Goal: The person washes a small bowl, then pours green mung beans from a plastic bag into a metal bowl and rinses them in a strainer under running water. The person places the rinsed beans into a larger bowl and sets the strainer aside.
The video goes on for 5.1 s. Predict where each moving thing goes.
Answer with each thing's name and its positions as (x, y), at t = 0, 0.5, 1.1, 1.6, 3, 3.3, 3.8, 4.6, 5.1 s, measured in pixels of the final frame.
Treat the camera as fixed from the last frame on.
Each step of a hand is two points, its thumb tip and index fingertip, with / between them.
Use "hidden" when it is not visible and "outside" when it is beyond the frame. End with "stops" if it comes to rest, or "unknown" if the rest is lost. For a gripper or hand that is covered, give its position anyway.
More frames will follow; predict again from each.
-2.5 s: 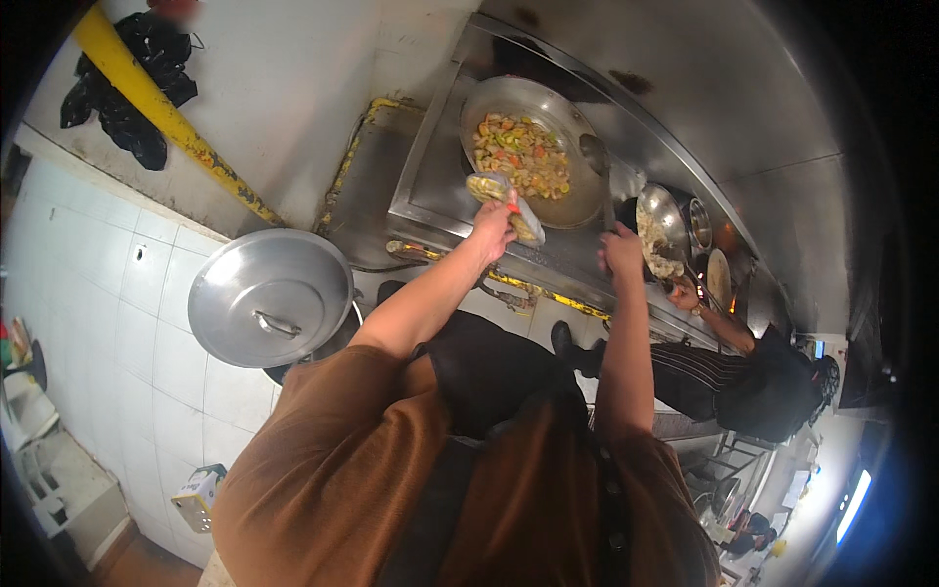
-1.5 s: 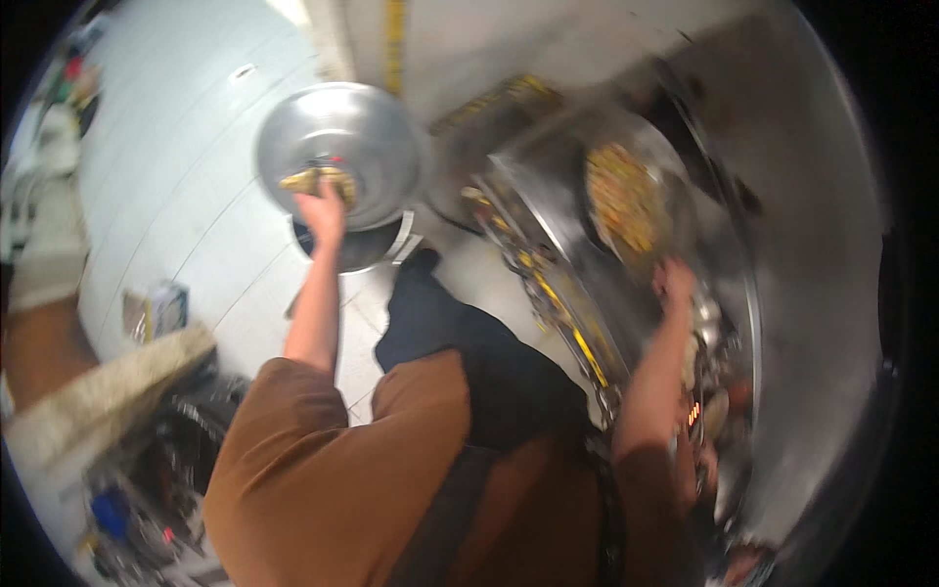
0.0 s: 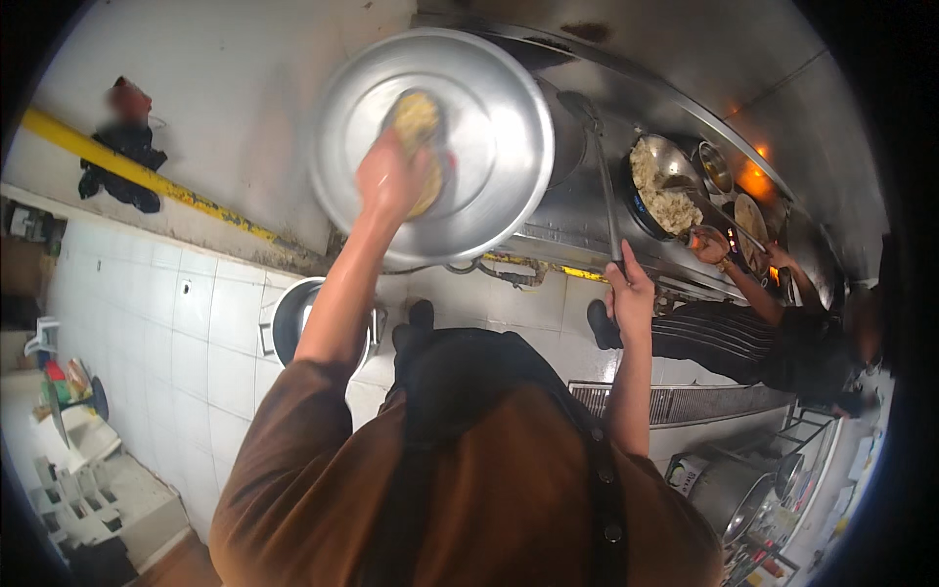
yellow and grey pot holder: (415, 147) (510, 102) (497, 109) (475, 105) (419, 203) (419, 203) (419, 203) hidden hidden
large round metal lid: (433, 147) (497, 127) (494, 129) (507, 129) (507, 129) (507, 129) (507, 129) hidden hidden
long-handled metal ladle: (606, 183) (618, 325) (610, 288) (574, 221) (557, 220) (557, 220) (557, 220) hidden hidden
metal gas valve handle: hidden (460, 258) (460, 258) (460, 258) (447, 237) (445, 233) (413, 217) hidden hidden
left hand: (422, 152)/(401, 144) (517, 106)/(503, 94) (506, 108)/(491, 100) (482, 99)/(465, 95) (436, 223)/(438, 237) (437, 222)/(438, 231) (415, 205)/(399, 219) (518, 480)/(511, 471) (532, 557)/(524, 546)
right hand: (610, 270)/(620, 246) (577, 412)/(601, 397) (586, 354)/(601, 342) (559, 274)/(576, 256) (410, 468)/(410, 467) (419, 476)/(416, 474) (411, 484)/(413, 483) (424, 555)/(425, 553) outside

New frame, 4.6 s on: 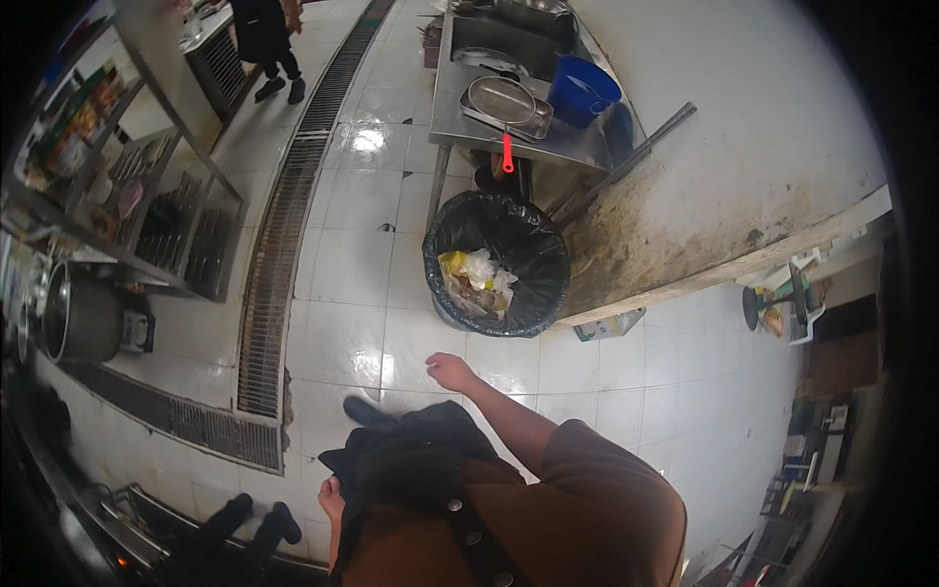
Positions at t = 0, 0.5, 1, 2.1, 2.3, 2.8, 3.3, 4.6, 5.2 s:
yellow sponge: hidden hidden hidden (525, 83) (525, 83) (541, 70) (563, 54) hidden hidden
left hand: (331, 475)/(339, 478) (284, 343)/(298, 357) (261, 228)/(260, 239) (304, 99)/(306, 105) (333, 56)/(332, 63) (376, 41)/(374, 46) (477, 30)/(476, 35) (462, 6)/(453, 9) (470, 13)/(469, 18)
right hand: (429, 369)/(427, 362) (423, 261)/(424, 254) (494, 129)/(492, 131) (557, 64)/(557, 66) (553, 73)/(553, 75) (519, 113)/(525, 120) (555, 65)/(561, 65) (478, 27)/(485, 37) (475, 27)/(481, 33)

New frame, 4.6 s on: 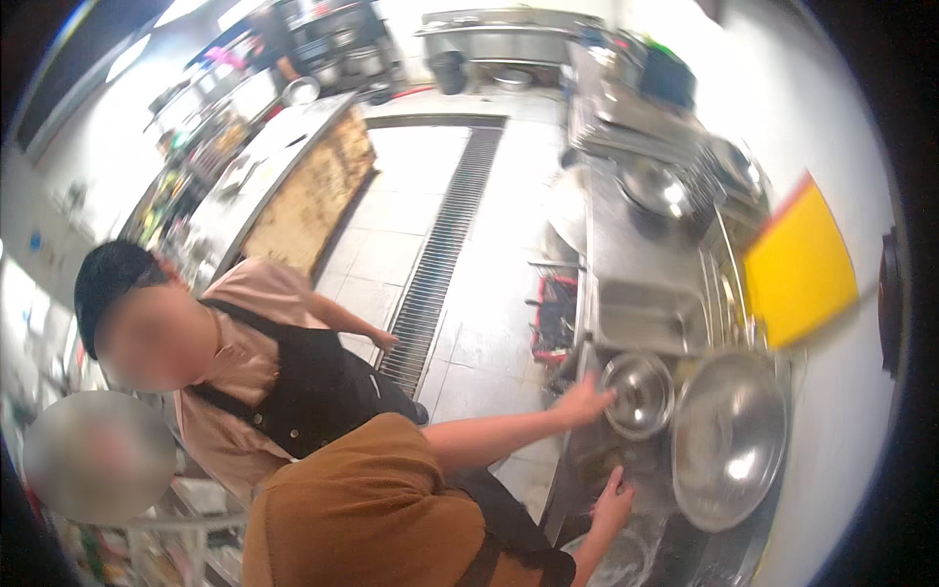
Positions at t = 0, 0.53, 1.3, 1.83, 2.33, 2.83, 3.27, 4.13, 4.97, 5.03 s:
small metal bowl: (637, 395) (640, 418) (599, 476) (624, 553) (617, 469) (613, 477) stops
clear plastic bag of mung beans: (602, 467) (605, 472) (610, 559) outside (614, 573) (625, 520) (646, 502) (650, 497) stops
left hand: (611, 397)/(595, 377) (619, 431)/(618, 412) (567, 460)/(573, 437) (591, 513)/(635, 517) (584, 450)/(590, 424) (612, 504)/(625, 495) (639, 485)/(639, 475) (637, 470)/(648, 471) (645, 475)/(657, 467) (644, 476)/(657, 467)
right hand: (619, 476)/(625, 487) (616, 470)/(623, 470) (601, 565)/(613, 552) outside (607, 578)/(624, 564) (615, 508)/(631, 495) (642, 487)/(658, 477) (634, 489)/(661, 477) (635, 497)/(661, 486) (635, 497)/(661, 484)

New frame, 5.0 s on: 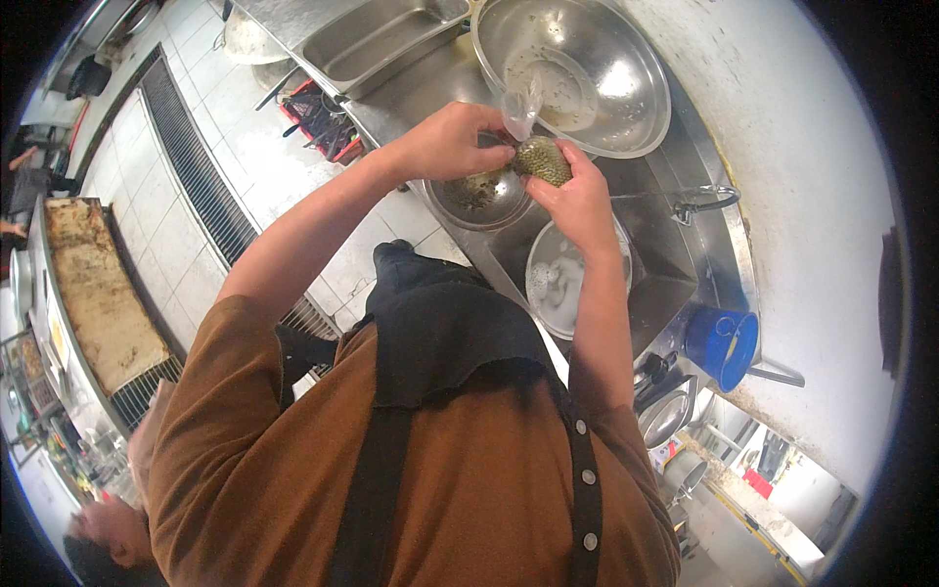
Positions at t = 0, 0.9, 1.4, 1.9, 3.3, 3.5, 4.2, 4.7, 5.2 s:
left hand: (515, 155)/(520, 136) (505, 132)/(516, 121) (509, 129)/(520, 118) (506, 137)/(513, 125) (503, 123)/(502, 126) (507, 128)/(500, 129) (501, 126)/(493, 136) (503, 130)/(496, 141) (545, 154)/(546, 144)

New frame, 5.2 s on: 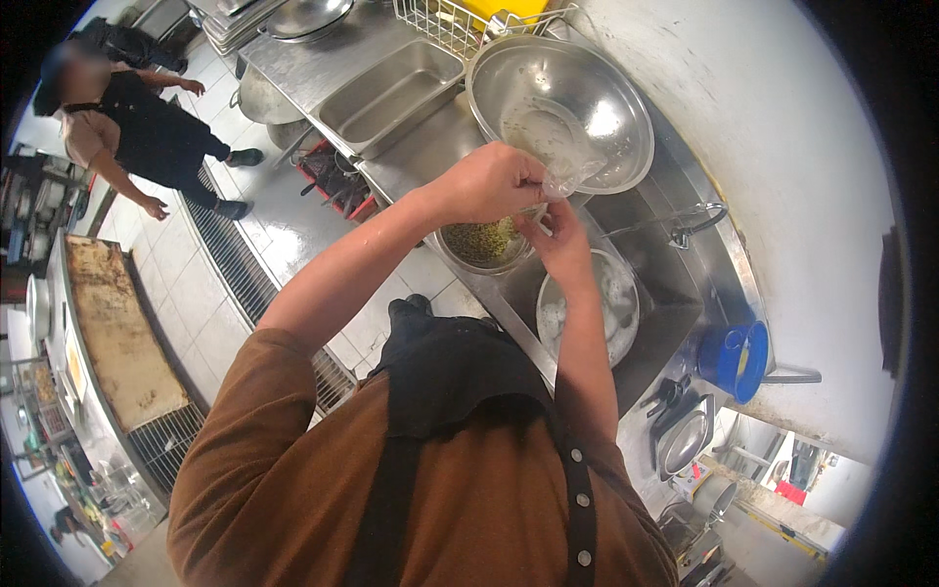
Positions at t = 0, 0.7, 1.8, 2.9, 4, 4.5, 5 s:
clear plastic bag of mung beans: (549, 203) (561, 215) (412, 205) (454, 353) (579, 401) (575, 382) (472, 455)
left hand: (538, 198)/(539, 189) (526, 236)/(534, 206) (403, 246)/(421, 247) (482, 342)/(473, 354) (585, 389)/(589, 382) (545, 379)/(523, 383) (449, 432)/(462, 434)
right hand: (523, 222)/(530, 201) (513, 206)/(516, 195) (432, 134)/(423, 168) (486, 367)/(500, 362) (590, 392)/(598, 388) (617, 400)/(627, 387) (478, 483)/(472, 459)

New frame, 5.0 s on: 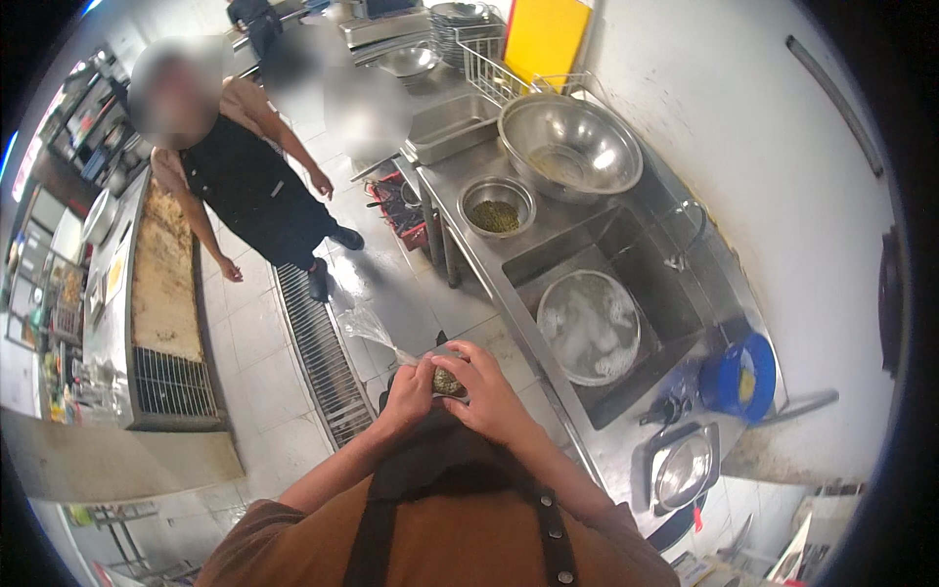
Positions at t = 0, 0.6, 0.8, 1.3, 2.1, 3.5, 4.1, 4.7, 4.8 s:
clear plastic bag of mung beans: (445, 377) (348, 389) (312, 415) (268, 414) (268, 439) (474, 224) (509, 192) stops
left hand: (430, 353)/(442, 373) (330, 389)/(340, 364) (293, 406)/(306, 376) (239, 401)/(255, 380) (236, 427)/(250, 398) (448, 178)/(462, 181) (480, 179)/(470, 174) (469, 179)/(466, 175) (470, 173)/(468, 169)
right hand: (442, 402)/(441, 357) (343, 400)/(348, 377) (315, 400)/(312, 394) (279, 434)/(268, 394) (275, 416)/(274, 430) (494, 238)/(500, 223) (530, 185)/(531, 176) (524, 181)/(527, 179) (525, 179)/(528, 177)

